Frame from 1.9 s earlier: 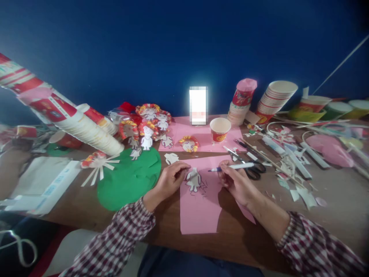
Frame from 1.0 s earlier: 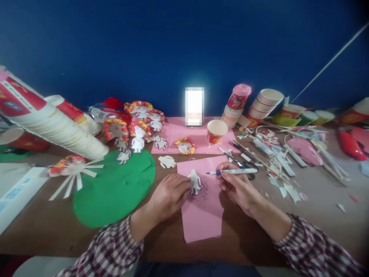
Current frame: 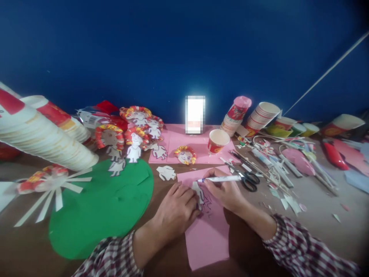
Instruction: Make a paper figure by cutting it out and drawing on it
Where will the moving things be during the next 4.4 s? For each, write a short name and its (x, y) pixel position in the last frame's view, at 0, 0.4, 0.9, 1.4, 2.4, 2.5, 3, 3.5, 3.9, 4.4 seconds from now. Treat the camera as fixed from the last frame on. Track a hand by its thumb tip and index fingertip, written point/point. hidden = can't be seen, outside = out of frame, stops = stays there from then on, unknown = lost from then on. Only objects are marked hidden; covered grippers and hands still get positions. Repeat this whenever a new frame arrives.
white marker with purple tip: (221, 179) (219, 183) (217, 186) (216, 186) stops
right hand: (206, 180)/(207, 181) (203, 182)/(203, 182) (200, 186)/(200, 185) (200, 186)/(199, 186) (201, 182)/(201, 182) stops

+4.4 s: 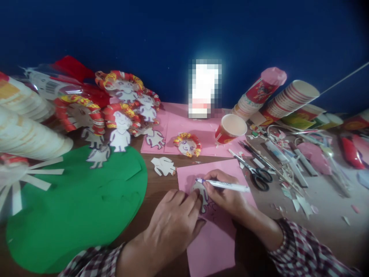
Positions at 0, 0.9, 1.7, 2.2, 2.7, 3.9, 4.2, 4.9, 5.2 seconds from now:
white marker with purple tip: (224, 185) (225, 187) (225, 187) (222, 187) (225, 187) (222, 186) (221, 187) (228, 180) (236, 173)
right hand: (207, 182)/(206, 182) (206, 185)/(205, 183) (204, 186)/(203, 185) (204, 186)/(203, 185) (206, 186)/(204, 185) (204, 186)/(202, 185) (203, 187)/(201, 186) (208, 179)/(209, 180) (218, 172)/(217, 172)

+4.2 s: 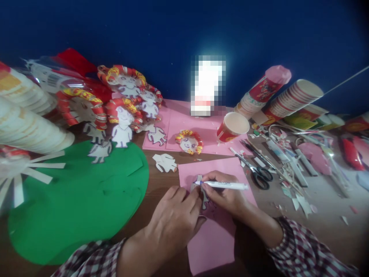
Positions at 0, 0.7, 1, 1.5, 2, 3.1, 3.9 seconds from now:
white marker with purple tip: (223, 185) (230, 177) (237, 171) (250, 173) (263, 171) (262, 193) (246, 188)
left hand: (203, 214)/(202, 197) (203, 214)/(201, 197) (203, 213)/(202, 198) (197, 187)/(195, 184) (201, 171)/(202, 169) (186, 212)/(193, 208) (186, 216)/(195, 208)
right hand: (204, 184)/(202, 183) (210, 176)/(210, 177) (220, 169)/(219, 170) (233, 170)/(229, 169) (246, 166)/(242, 165) (238, 192)/(237, 192) (226, 188)/(225, 189)

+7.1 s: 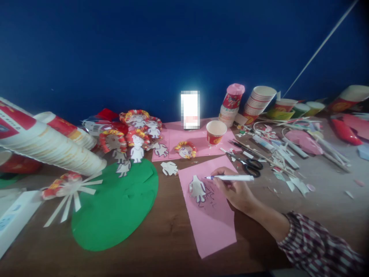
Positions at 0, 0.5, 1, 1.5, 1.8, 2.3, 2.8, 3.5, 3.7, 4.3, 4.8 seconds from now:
white marker with purple tip: (231, 178) (229, 178) (230, 179) (227, 177) (227, 175) (231, 174) (219, 173) stops
right hand: (215, 178)/(213, 179) (214, 179)/(212, 179) (213, 179)/(211, 180) (212, 180)/(210, 181) (212, 179)/(212, 182) (213, 179)/(213, 182) (202, 180)/(202, 182) (203, 178)/(206, 181) (203, 178)/(206, 181) (203, 175)/(207, 178) (203, 175)/(206, 178)

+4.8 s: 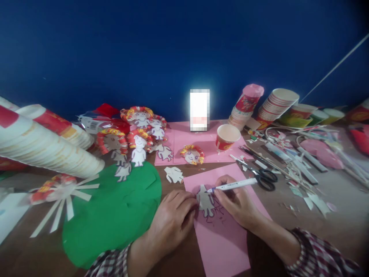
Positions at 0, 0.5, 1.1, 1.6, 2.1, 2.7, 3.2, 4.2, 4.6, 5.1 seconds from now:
white marker with purple tip: (233, 185) (232, 187) (232, 186) (233, 186) (232, 186) (232, 186) (230, 191) (228, 215) (223, 229) (222, 224)
left hand: (193, 211)/(200, 205) (194, 210)/(200, 205) (194, 210)/(199, 206) (193, 208)/(199, 205) (193, 208)/(199, 205) (189, 207)/(197, 204) (189, 206)/(199, 201) (191, 210)/(198, 203) (194, 214)/(201, 203) (198, 221)/(199, 212)
right hand: (215, 189)/(218, 191) (214, 189)/(218, 194) (214, 190)/(218, 194) (215, 189)/(218, 194) (214, 189)/(217, 194) (215, 190)/(218, 192) (211, 195)/(213, 196) (214, 200)/(205, 197) (213, 207)/(203, 201) (214, 206)/(204, 199)

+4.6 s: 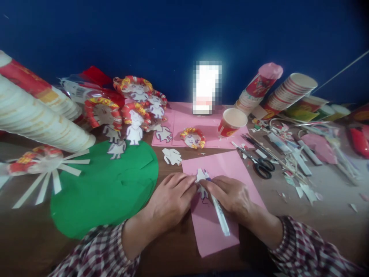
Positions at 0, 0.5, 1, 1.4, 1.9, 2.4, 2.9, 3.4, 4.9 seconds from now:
white marker with purple tip: (219, 210) (218, 205) (228, 183) (230, 175) (230, 178) (227, 175) (224, 175) stops
left hand: (190, 195)/(198, 185) (193, 201)/(195, 193) (194, 201)/(197, 191) (195, 200)/(198, 191) (195, 202)/(199, 194) (194, 201)/(199, 192) (198, 206)/(197, 193) stops
right hand: (210, 189)/(200, 183) (211, 189)/(201, 182) (211, 181)/(205, 176) (211, 176)/(211, 176) (213, 180)/(213, 182) (211, 178)/(209, 179) stops

